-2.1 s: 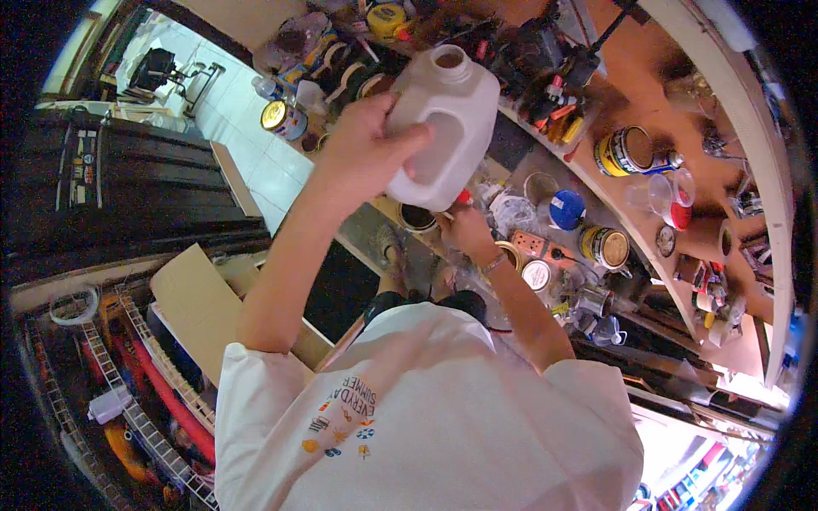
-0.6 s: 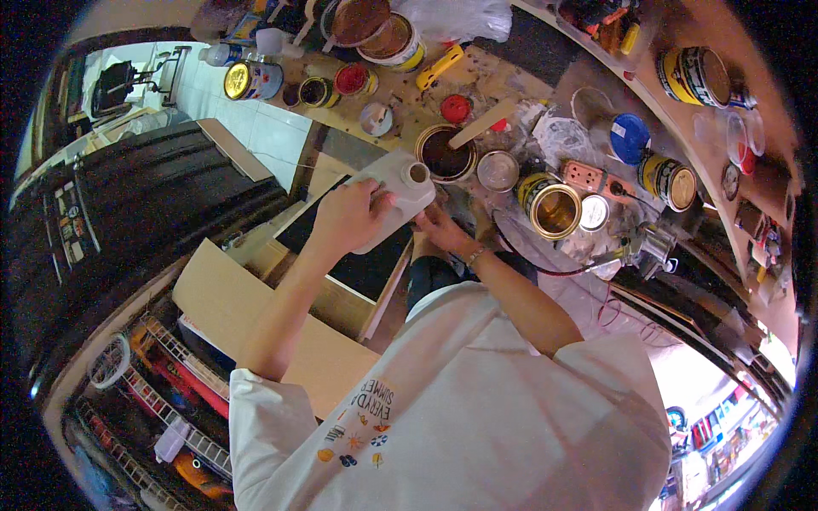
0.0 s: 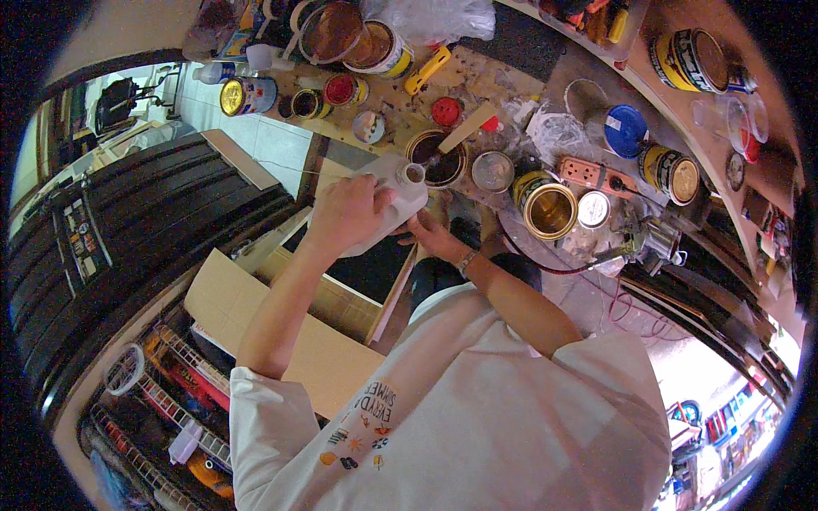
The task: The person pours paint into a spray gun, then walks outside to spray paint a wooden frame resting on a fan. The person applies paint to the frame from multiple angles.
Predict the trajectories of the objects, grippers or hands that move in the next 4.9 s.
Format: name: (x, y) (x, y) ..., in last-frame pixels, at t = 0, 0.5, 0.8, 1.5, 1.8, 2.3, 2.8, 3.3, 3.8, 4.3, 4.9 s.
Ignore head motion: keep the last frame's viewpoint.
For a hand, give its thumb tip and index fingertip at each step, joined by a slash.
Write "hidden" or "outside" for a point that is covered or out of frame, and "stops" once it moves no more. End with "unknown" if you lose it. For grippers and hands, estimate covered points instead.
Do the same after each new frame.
white plastic jug: (387, 202) (384, 202) (355, 211) (383, 220) (647, 116) (577, 93) (546, 96) (531, 88) stops
wooden stir stick: (467, 128) (467, 128) (467, 128) (467, 128) (467, 128) (467, 128) (467, 128) (466, 128) (452, 183) (455, 180) (439, 191)
left hand: (391, 193)/(369, 191) (385, 198)/(363, 195) (346, 222)/(331, 224) (168, 273)/(207, 282) (694, 60)/(597, 15) (607, 59)/(550, 64) (566, 64)/(528, 77) (520, 58)/(519, 53) (460, 123)/(474, 120) (498, 139)/(500, 123) (480, 134)/(494, 124)
right hand: (407, 216)/(398, 203) (405, 217)/(400, 199) (398, 227)/(404, 193) (559, 248)/(554, 209) (642, 269)/(635, 243) (645, 298)/(640, 280) (585, 260)/(586, 243) (454, 128)/(474, 130) (451, 196)/(451, 179) (447, 194)/(447, 170) (435, 201)/(436, 182)

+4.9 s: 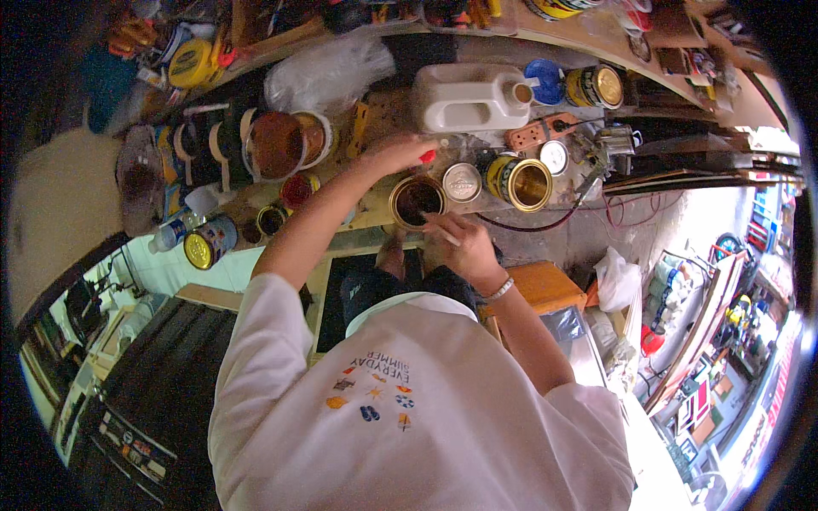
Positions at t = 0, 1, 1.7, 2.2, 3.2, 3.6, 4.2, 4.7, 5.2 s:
small red screw cap: (427, 156) hidden hidden (523, 94) stops
wooden stir stick: (441, 229) (446, 215) hidden hidden (431, 217) (420, 221) (429, 206) (425, 214) (425, 221)
cup covered with stained straining cloth: (138, 176) (138, 176) (138, 176) (138, 176) (138, 176) (142, 169) (141, 164) (115, 193) (127, 261)
left hand: (430, 158)/(435, 143) (531, 99)/(527, 80) (532, 108)/(541, 80) (415, 235)/(423, 214) (142, 201)/(144, 195) (142, 195)/(148, 186) (139, 184)/(146, 175) (112, 213)/(112, 189) (119, 258)/(120, 211)
right hand: (438, 237)/(430, 222) (436, 224)/(428, 207) (436, 225)/(428, 211) (446, 219)/(444, 202) (441, 214)/(436, 206) (427, 214)/(427, 207) (434, 204)/(433, 199) (431, 207)/(433, 203) (429, 214)/(433, 209)

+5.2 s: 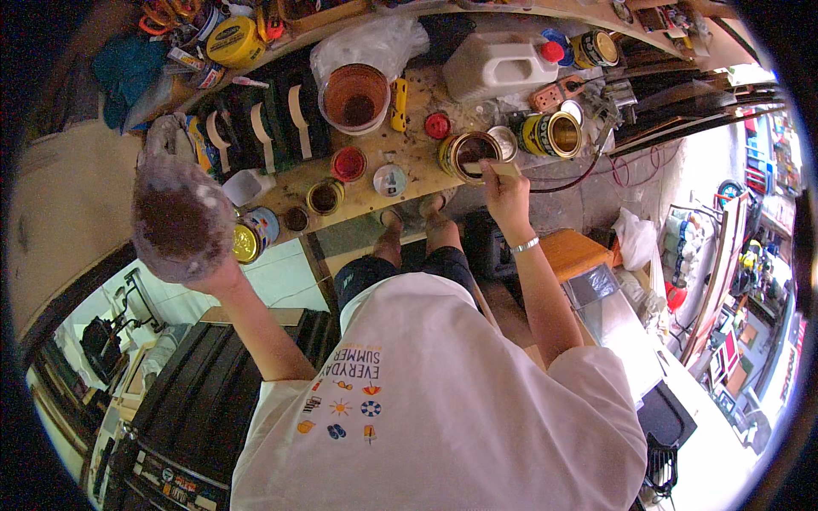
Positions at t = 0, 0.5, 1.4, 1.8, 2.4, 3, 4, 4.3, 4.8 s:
wooden stir stick: (489, 169) (491, 164) (491, 167) (494, 151) (496, 146) (499, 147) (499, 150) (490, 166) (500, 169)
cup covered with stained straining cloth: (182, 221) (310, 224) (330, 219) (339, 217) (341, 218) (351, 215) stops
left hand: (156, 244)/(155, 193) (248, 230)/(269, 194) (281, 223)/(292, 193) (303, 225)/(302, 194) (294, 225)/(313, 196) (329, 225)/(323, 191) (350, 234)/(317, 198) (294, 226)/(318, 198) (299, 223)/(319, 196)
right hand: (487, 165)/(488, 162) (493, 168)/(487, 161) (492, 164)/(486, 159) (489, 148)/(490, 147) (492, 147)/(489, 148) (494, 148)/(493, 145) (493, 151)/(494, 152) (489, 163)/(487, 160) (496, 169)/(489, 160)

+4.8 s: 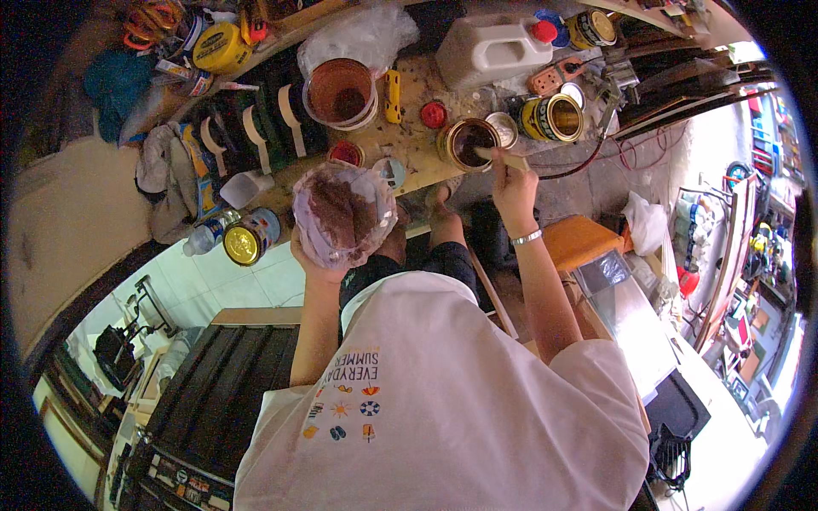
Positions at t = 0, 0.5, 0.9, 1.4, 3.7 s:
cup covered with stained straining cloth: (343, 213) (348, 210) (347, 207) (350, 206) (357, 206)
left hand: (296, 221)/(316, 193) (301, 223)/(321, 191) (312, 219)/(318, 191) (308, 218)/(322, 191) (329, 193)/(358, 181)

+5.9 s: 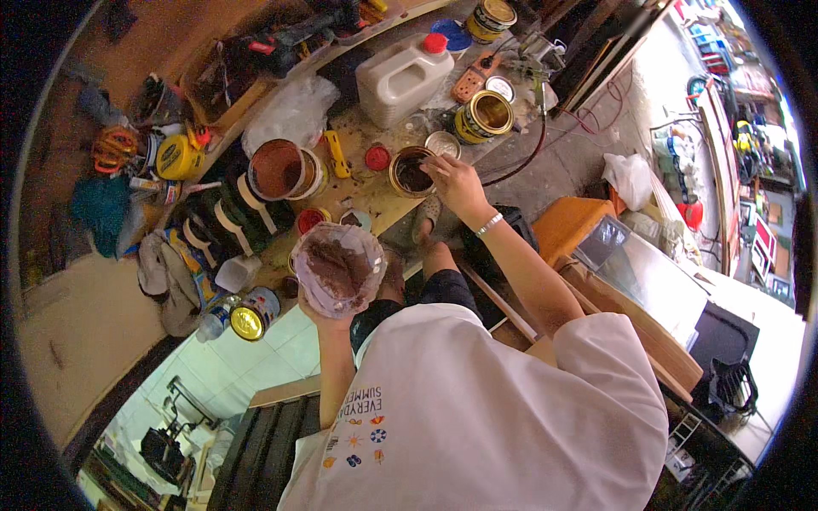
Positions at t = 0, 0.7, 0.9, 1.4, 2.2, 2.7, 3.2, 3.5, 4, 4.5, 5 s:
wooden stir stick: (433, 166) (428, 168) (432, 170) (436, 174) (425, 157) (432, 148) (428, 150) (440, 172) (481, 182) (480, 183) (483, 194)
cup covered with stained straining cloth: (337, 268) (343, 268) (340, 267) (351, 261) (359, 256) (360, 256) (358, 254) (361, 251) stops
left hand: (301, 276)/(314, 249) (320, 280)/(313, 256) (299, 281)/(313, 252) (303, 279)/(320, 250) (325, 280)/(327, 255) (321, 277)/(330, 253) (321, 276)/(332, 248) (323, 271)/(334, 246) (327, 263)/(337, 238) (329, 263)/(342, 241) (332, 265)/(341, 246)
right hand: (428, 174)/(421, 167) (428, 169)/(425, 165) (427, 169)/(425, 165) (430, 172)/(426, 170) (425, 167)/(421, 163) (430, 149)/(427, 146) (426, 152)/(428, 155) (441, 177)/(435, 171) (486, 180)/(483, 175) (504, 188)/(498, 178) (508, 203)/(505, 188)

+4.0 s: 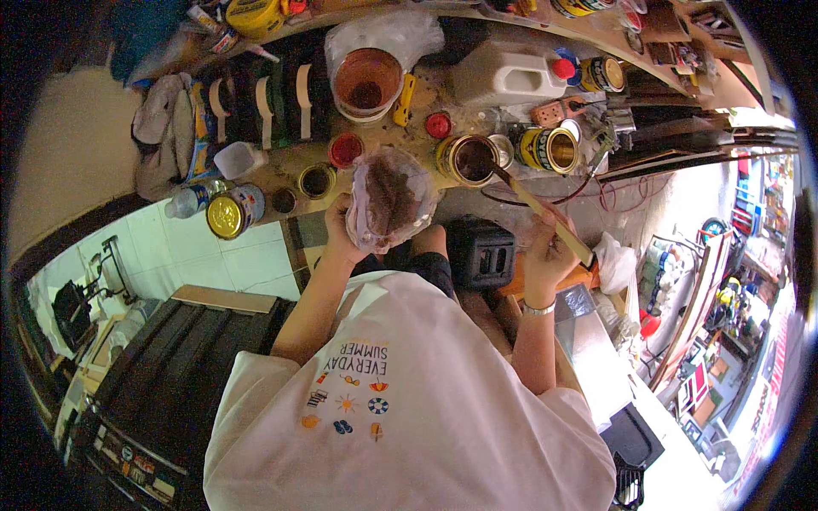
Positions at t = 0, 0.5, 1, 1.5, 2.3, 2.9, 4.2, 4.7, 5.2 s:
wooden stir stick: (539, 211) (543, 212) (545, 224) (548, 232) (549, 235) (541, 235) (530, 205) (498, 203) (481, 197)
cup covered with stained straining cloth: (390, 199) (390, 200) (388, 201) (387, 204) (389, 207) (386, 206) (442, 175) (460, 169) (438, 159)
left hand: (343, 198)/(368, 180) (348, 199)/(372, 185) (348, 203)/(367, 189) (345, 205)/(369, 189) (345, 206)/(369, 191) (342, 207)/(368, 189) (386, 161)/(425, 140) (357, 164)/(444, 119) (340, 154)/(412, 97)
right hand: (546, 212)/(544, 206) (563, 229)/(559, 217) (564, 245)/(564, 230) (568, 257)/(569, 242) (571, 265)/(573, 249) (549, 250)/(553, 238) (571, 245)/(553, 245) (567, 243)/(544, 229) (556, 244)/(529, 232)

